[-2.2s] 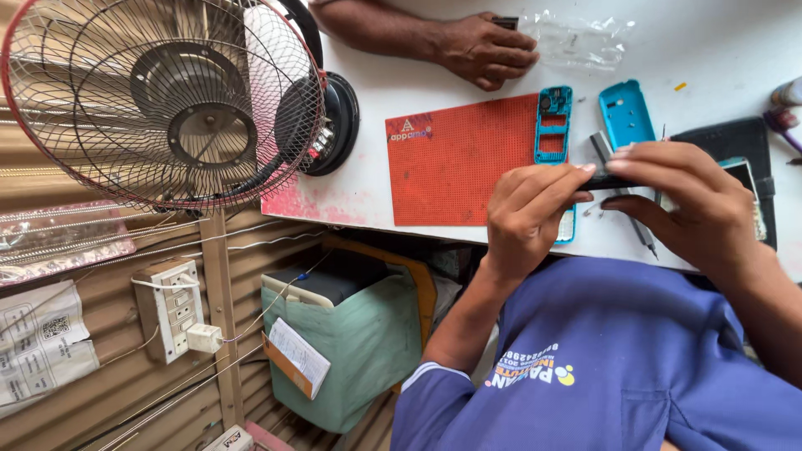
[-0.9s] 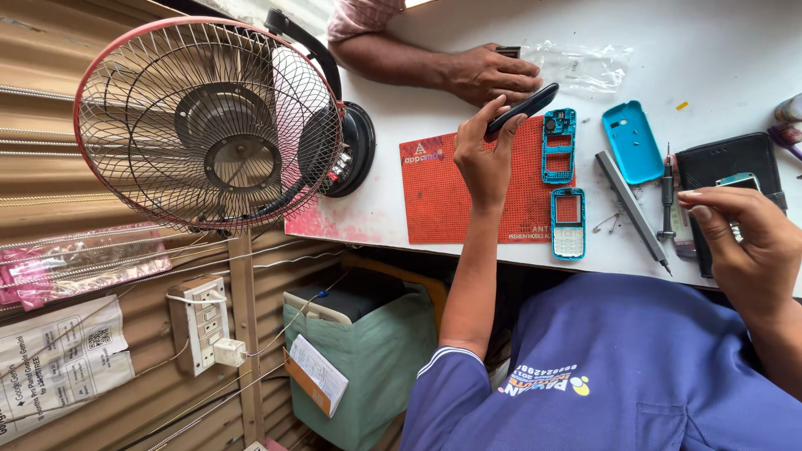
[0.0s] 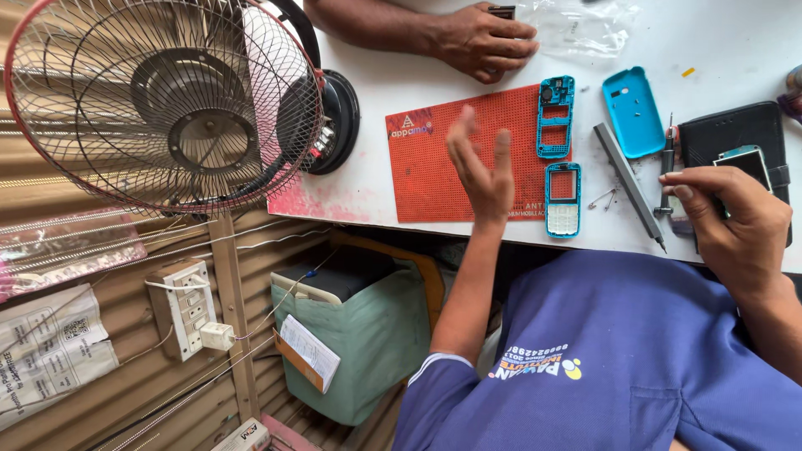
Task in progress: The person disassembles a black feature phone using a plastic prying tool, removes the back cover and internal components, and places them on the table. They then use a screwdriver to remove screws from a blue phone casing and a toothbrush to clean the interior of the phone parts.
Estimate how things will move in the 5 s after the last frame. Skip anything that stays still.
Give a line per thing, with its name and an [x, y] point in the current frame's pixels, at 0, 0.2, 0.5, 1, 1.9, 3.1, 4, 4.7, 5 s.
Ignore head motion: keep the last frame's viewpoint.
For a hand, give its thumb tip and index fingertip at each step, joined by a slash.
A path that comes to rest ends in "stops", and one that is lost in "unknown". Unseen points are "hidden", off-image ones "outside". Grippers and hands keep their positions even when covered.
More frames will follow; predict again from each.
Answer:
tiny black phone speaker: hidden hidden hidden hidden [603, 204] [595, 186] [599, 177] [601, 182] [605, 188]
pink and purple toothbrush: outside outside outside outside outside [672, 218] [666, 211] [690, 203] [671, 219]
left hand: [504, 136]/[471, 112] [552, 177]/[535, 162] [564, 195]/[542, 167] [567, 191]/[551, 168] [588, 211]/[588, 205] [588, 196]/[590, 186] [589, 187]/[594, 184] [590, 192]/[593, 186] [593, 195]/[597, 187]
right hand: [676, 186]/[676, 182] [638, 190]/[639, 177] [563, 182]/[557, 164] [566, 173]/[569, 166] [775, 207]/[790, 196] [690, 236]/[684, 225] [682, 229]/[685, 221] [695, 232]/[699, 223] [688, 239]/[693, 228]

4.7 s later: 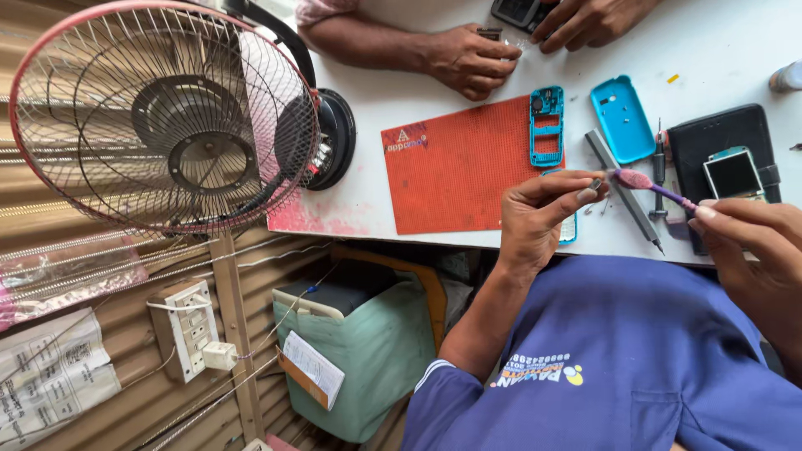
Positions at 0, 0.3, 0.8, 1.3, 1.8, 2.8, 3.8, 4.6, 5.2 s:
blue front phone casing with keypad: [565, 215] [565, 215] [565, 215] [565, 215] [565, 215] [565, 215] [565, 215] [565, 215] [550, 202]
tiny black phone speaker: [597, 184] [601, 191] [605, 184] [592, 187] [593, 189] [596, 189] [586, 197] [587, 202] [595, 189]
pink and purple toothbrush: [687, 204] [668, 221] [679, 208] [661, 216] [675, 211] [668, 217] hidden hidden hidden
left hand: [586, 194]/[589, 188] [589, 197]/[593, 190] [587, 197]/[592, 191] [590, 200]/[594, 192] [581, 199]/[584, 188] [583, 201]/[588, 192] [571, 199]/[578, 197] [573, 205]/[582, 202] [575, 194]/[531, 171]
right hand: [693, 232]/[696, 223] [686, 239]/[691, 228] [688, 230]/[690, 221] [680, 232]/[682, 222] [680, 235]/[681, 224] [682, 231]/[687, 224] [658, 206]/[660, 198] [590, 213]/[598, 197] [610, 199]/[606, 186]

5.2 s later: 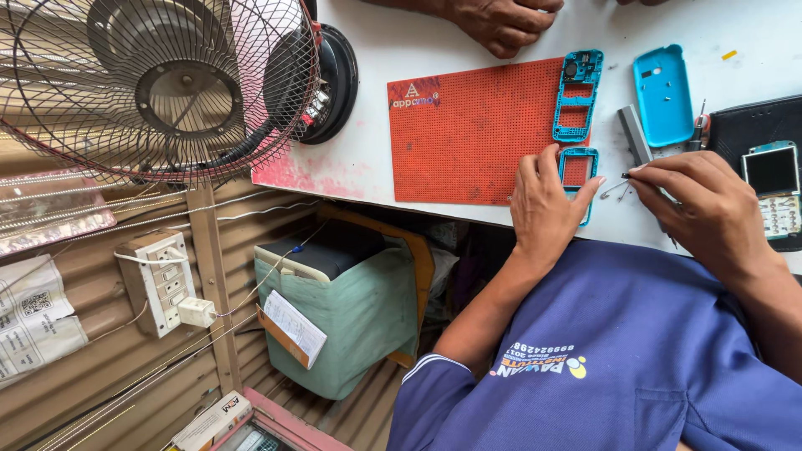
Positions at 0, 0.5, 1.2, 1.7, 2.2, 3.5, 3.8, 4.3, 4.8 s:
blue front phone casing with keypad: [576, 185] [607, 211] [610, 209] [594, 218] [583, 106] [558, 115] stops
phone circuit board with screen: [774, 190] [774, 190] [774, 190] [774, 190] [785, 189] [646, 195] [656, 191] [655, 192] [648, 191]
yellow squeeze bottle: hidden hidden hidden hidden hidden outside outside [761, 242] [749, 239]
left hand: [600, 178]/[556, 149] [621, 196]/[611, 162] [621, 183]/[618, 169] [602, 184]/[603, 172] [582, 64]/[575, 49] [669, 208]/[665, 148] [670, 207]/[670, 157] [674, 206]/[665, 163] [665, 206]/[657, 164]
right hand: [641, 188]/[640, 172] [641, 188]/[641, 167] [636, 184]/[641, 167] [634, 198]/[633, 175] [756, 213]/outside outside unknown

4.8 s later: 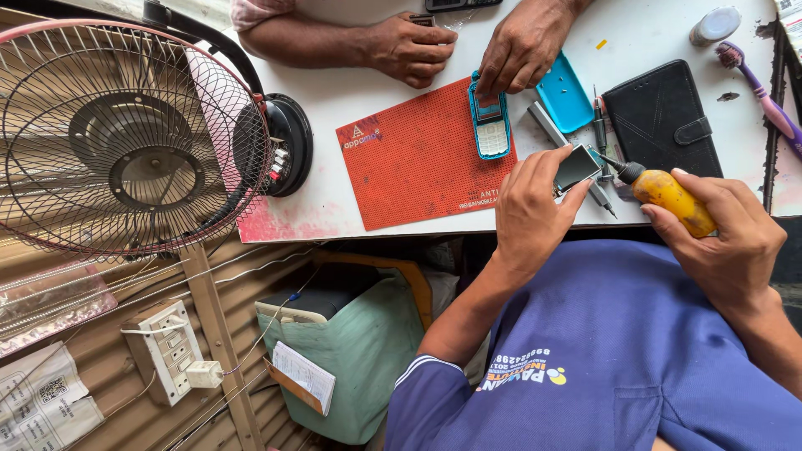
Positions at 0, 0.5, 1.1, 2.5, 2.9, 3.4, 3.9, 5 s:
pink and purple toothbrush: [769, 106] [769, 106] [769, 106] [769, 106] [788, 104] [512, 225] [457, 230] [472, 216]
phone circuit board with screen: [570, 174] [570, 175] [567, 173] [555, 170] [546, 173] [482, 195] [465, 211] [472, 200]
yellow squeeze bottle: [670, 199] [666, 200] [670, 204] outside hidden hidden hidden hidden
left hand: [587, 185]/[567, 148] [586, 186]/[567, 149] [586, 183]/[565, 147] [578, 176]/[557, 143] [564, 181]/[542, 150] [491, 201]/[466, 179] [473, 216]/[448, 197] [479, 206]/[452, 185]
right hand: [650, 206]/[681, 179] [647, 205]/[676, 175] [650, 206]/[681, 177] outside [780, 138]/[793, 130] [565, 222]/[553, 201] [532, 228]/[507, 207] [547, 215]/[522, 196]

